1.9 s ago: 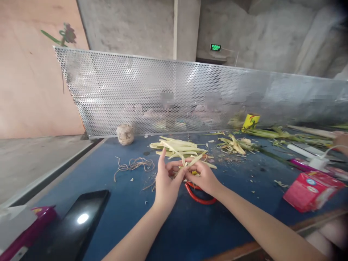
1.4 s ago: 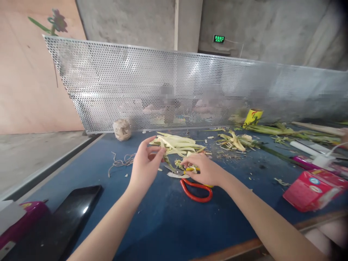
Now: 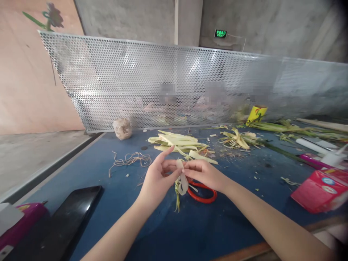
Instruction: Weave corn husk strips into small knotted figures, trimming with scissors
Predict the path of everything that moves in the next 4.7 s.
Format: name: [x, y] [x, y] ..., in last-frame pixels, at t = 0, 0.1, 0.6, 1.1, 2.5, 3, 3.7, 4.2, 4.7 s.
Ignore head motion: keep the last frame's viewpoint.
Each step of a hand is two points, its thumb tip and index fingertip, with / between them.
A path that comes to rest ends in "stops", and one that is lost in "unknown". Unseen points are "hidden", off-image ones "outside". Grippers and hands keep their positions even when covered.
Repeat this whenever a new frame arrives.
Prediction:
pale corn husk strip: [182, 177] [183, 179] [186, 181] [187, 187] [186, 183] [184, 184] stops
left hand: [185, 169]/[174, 148] [184, 171]/[174, 147] [185, 171]/[170, 143] [180, 173]/[178, 147] [179, 171]/[155, 138] [177, 172]/[159, 140] [180, 172]/[162, 139] [177, 172]/[163, 141] [176, 175]/[169, 143]
right hand: [181, 171]/[183, 178] [181, 172]/[180, 174] [184, 167]/[185, 169] [182, 172]/[183, 177] [185, 171]/[185, 176] [185, 172]/[183, 176] [184, 166]/[185, 173] [183, 170]/[183, 176] [183, 171]/[183, 176]

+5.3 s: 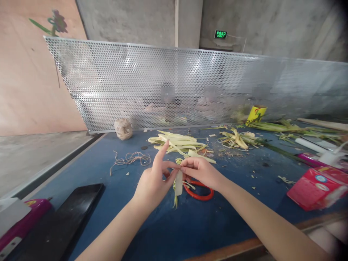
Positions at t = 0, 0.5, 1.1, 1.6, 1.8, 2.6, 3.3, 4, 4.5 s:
left hand: [174, 170]/[167, 142] [173, 172]/[171, 143] [180, 167]/[159, 141] [175, 171]/[163, 142] [174, 171]/[160, 140] [178, 168]/[156, 140] [177, 171]/[163, 139] [178, 171]/[163, 138] [176, 170]/[166, 143]

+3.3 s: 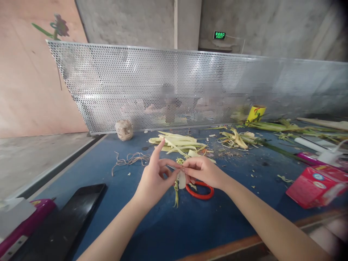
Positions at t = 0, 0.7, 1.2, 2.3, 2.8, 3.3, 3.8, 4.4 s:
left hand: [178, 171]/[164, 140] [179, 171]/[164, 139] [177, 169]/[167, 144] [174, 171]/[174, 145] [175, 171]/[174, 147] [179, 168]/[165, 143] [179, 169]/[165, 142] [176, 172]/[171, 145]

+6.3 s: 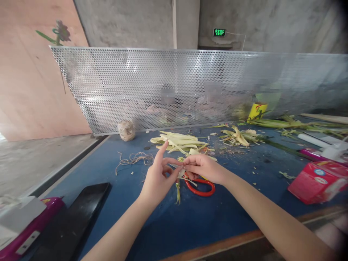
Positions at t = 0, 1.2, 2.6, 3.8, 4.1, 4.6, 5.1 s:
left hand: [181, 167]/[167, 141] [182, 168]/[163, 141] [177, 168]/[173, 146] [181, 167]/[168, 144] [182, 167]/[171, 146] stops

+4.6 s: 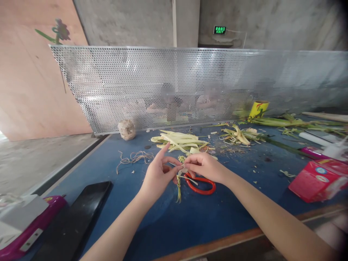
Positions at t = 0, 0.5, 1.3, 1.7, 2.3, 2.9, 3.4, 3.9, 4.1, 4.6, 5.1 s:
pale corn husk strip: [183, 170] [182, 170] [182, 170] [181, 171] [182, 171] [181, 169] [182, 170] [181, 170] [181, 171] [185, 170] [175, 160]
left hand: [182, 166]/[169, 143] [180, 166]/[171, 144] [178, 170]/[172, 145] [180, 169]/[170, 146] [181, 167]/[171, 146] [179, 163]/[167, 144] [183, 167]/[171, 147] [186, 171]/[173, 149] [188, 174]/[175, 149] [187, 172]/[178, 156] [177, 159]/[169, 150]
right hand: [183, 167]/[184, 172] [183, 167]/[184, 171] [183, 171]/[184, 171] [183, 170]/[185, 171] [183, 168]/[184, 172] [183, 168]/[184, 170] [184, 168]/[185, 172] [182, 172]/[180, 168] [181, 172]/[183, 173] [183, 169]/[186, 173] [195, 169]/[193, 165]

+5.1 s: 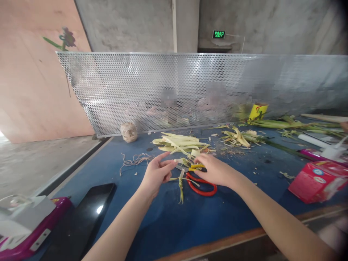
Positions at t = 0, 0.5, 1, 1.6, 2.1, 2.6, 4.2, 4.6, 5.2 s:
red and yellow handled scissors: [197, 178] [194, 184] [202, 162] [189, 187] [180, 221] [176, 217] hidden hidden [181, 195]
pale corn husk strip: [177, 162] [180, 164] [160, 151] [159, 147] [161, 146] stops
left hand: [179, 160]/[171, 151] [184, 166]/[180, 154] [163, 152]/[161, 145] [161, 151]/[160, 144] [163, 152]/[161, 143] [166, 153]/[164, 144] [167, 153]/[167, 146] [165, 152]/[165, 146] [162, 150]/[162, 149]
right hand: [197, 171]/[195, 166] [209, 179]/[200, 175] [208, 159]/[210, 152] [198, 155]/[198, 171] [194, 179]/[196, 195] [189, 180]/[191, 192] unknown

